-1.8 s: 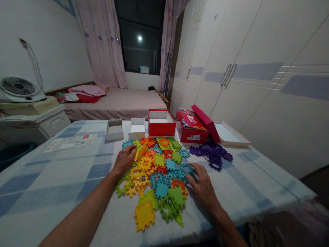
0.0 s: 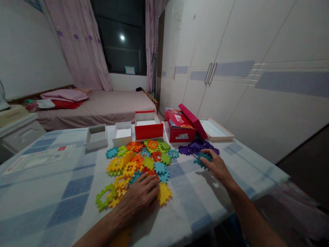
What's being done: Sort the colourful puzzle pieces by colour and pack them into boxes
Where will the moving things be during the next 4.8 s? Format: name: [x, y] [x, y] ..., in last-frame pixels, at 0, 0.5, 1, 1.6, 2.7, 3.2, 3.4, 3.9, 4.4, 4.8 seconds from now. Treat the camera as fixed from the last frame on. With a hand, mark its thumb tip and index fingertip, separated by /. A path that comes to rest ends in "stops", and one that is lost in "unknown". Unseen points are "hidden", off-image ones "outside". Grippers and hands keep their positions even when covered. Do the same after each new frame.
bunch of teal puzzle pieces: [203, 160] [234, 159] [235, 161] stops
bunch of teal puzzle pieces: [160, 168] [160, 168] [160, 168] [166, 174] [174, 153] [175, 157] [203, 143] [232, 155] hidden hidden
left hand: [157, 194]/[161, 191] [151, 185]/[155, 179] [126, 164]/[130, 161] [142, 177]/[143, 170] [145, 178]/[149, 176] [144, 178]/[149, 176] [144, 178]/[149, 175] [143, 177]/[148, 175] [131, 168]/[134, 166] [129, 167]/[132, 164]
right hand: [202, 158]/[201, 153] [234, 153]/[238, 153] [166, 176]/[160, 164] [169, 172]/[169, 173] [175, 155]/[171, 150] [177, 158]/[175, 156] [204, 147]/[202, 144] [232, 153]/[233, 153] [171, 155]/[165, 149] [151, 158]/[142, 154]

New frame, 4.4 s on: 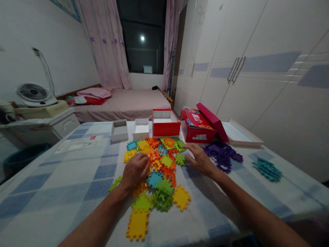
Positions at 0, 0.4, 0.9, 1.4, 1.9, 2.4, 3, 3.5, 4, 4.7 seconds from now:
bunch of teal puzzle pieces: [163, 150] [165, 149] [168, 148] [153, 181] [172, 158] [180, 162] [183, 161] [178, 165] [169, 181] [170, 180]
teal puzzle piece: hidden hidden hidden hidden hidden hidden [163, 170] [160, 164] [157, 161] [154, 158]
left hand: [149, 162]/[151, 161] [147, 161]/[150, 159] [148, 160]/[150, 159] [147, 160]/[149, 158] [148, 160]/[150, 159] [156, 171]/[159, 166] [160, 178]/[164, 172] [158, 169]/[158, 168] [151, 164]/[153, 165] [148, 160]/[151, 162]
right hand: [188, 155]/[182, 148] [167, 155]/[158, 151] [172, 148]/[170, 149] [155, 187]/[155, 182] [175, 156]/[175, 152] [183, 166]/[179, 164] [183, 164]/[182, 162] [179, 169]/[176, 169] [176, 180]/[172, 179] [176, 178]/[175, 177]

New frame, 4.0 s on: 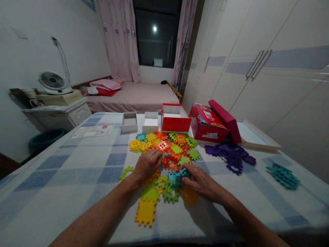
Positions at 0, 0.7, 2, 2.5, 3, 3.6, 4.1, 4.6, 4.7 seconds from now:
bunch of teal puzzle pieces: [178, 176] [178, 175] [169, 158] [236, 150] [286, 173] hidden hidden hidden hidden
left hand: [160, 158]/[161, 159] [158, 153]/[160, 155] [160, 153]/[162, 157] [163, 159]/[165, 157] [161, 158]/[164, 157] [139, 142]/[141, 139] [141, 145]/[141, 141] stops
right hand: [184, 176]/[180, 174] [185, 174]/[184, 172] [172, 161]/[170, 155] [234, 154]/[232, 144] [294, 169]/[296, 167] [221, 145]/[218, 137] [174, 147]/[173, 143] [174, 139]/[177, 135] [171, 138]/[178, 135]

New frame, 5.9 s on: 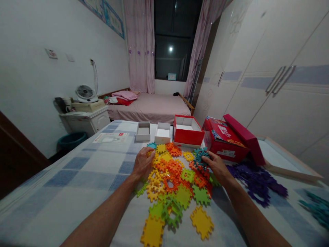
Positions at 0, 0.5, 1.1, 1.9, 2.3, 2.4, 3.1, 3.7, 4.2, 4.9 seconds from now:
bunch of teal puzzle pieces: [201, 157] [199, 159] [200, 158] [185, 167] [191, 164] [194, 161] [195, 163] [186, 171] [206, 164] [318, 207]
teal puzzle piece: [152, 146] [153, 147] [154, 143] [180, 170] hidden hidden hidden hidden hidden hidden
teal open-frame puzzle piece: hidden hidden hidden hidden [183, 183] [183, 183] [183, 193] [181, 171] hidden hidden
left hand: [154, 152]/[155, 152] [151, 145]/[152, 140] [158, 146]/[157, 139] [179, 160]/[186, 164] [177, 159]/[185, 165] [182, 166]/[185, 168] [179, 187]/[186, 178] [174, 168]/[176, 164] [173, 165]/[176, 160] [154, 152]/[153, 151]
right hand: [201, 157]/[199, 156] [199, 159]/[197, 158] [198, 158]/[197, 157] [187, 166]/[183, 160] [193, 162]/[190, 157] [195, 161]/[192, 157] [197, 157]/[196, 157] [187, 167]/[182, 163] [214, 161]/[209, 159] [310, 190]/[309, 194]

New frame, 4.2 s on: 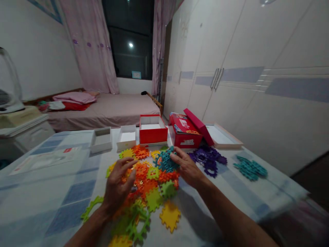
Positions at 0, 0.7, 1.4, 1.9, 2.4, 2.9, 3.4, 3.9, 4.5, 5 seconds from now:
bunch of teal puzzle pieces: [167, 159] [244, 165] hidden hidden hidden hidden hidden hidden hidden hidden
bunch of green puzzle pieces: hidden [168, 154] [168, 154] [168, 154] [165, 150] [166, 150] [165, 149] [167, 148] [179, 166] [240, 181]
left hand: [135, 170]/[139, 163] [115, 162]/[116, 160] [117, 158]/[120, 160] [117, 159]/[121, 161] [117, 159]/[121, 162] [117, 159]/[121, 164] [118, 160]/[122, 165] [118, 160]/[122, 165] stops
right hand: [172, 154]/[169, 153] [239, 155]/[239, 158] [187, 157]/[183, 152] [168, 155]/[168, 148] [174, 149]/[172, 144] [176, 148]/[174, 143] [168, 149]/[168, 148] [172, 152]/[169, 146] [182, 168]/[179, 164] [240, 178]/[234, 170]

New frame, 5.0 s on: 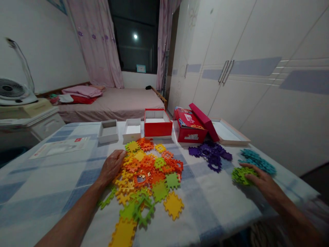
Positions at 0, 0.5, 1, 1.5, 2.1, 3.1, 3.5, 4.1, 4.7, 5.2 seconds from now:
bunch of green puzzle pieces: [173, 181] [173, 181] [173, 181] [171, 181] [161, 154] [164, 157] [161, 157] [162, 154] [174, 150] [240, 173]
right hand: [244, 173]/[238, 165] [214, 171]/[210, 165] [172, 156]/[169, 151] [176, 188]/[171, 179] [162, 150]/[162, 151] [166, 155]/[167, 156] [163, 157]/[163, 156] [166, 156]/[164, 155] [175, 153]/[171, 143] [239, 170]/[235, 165]

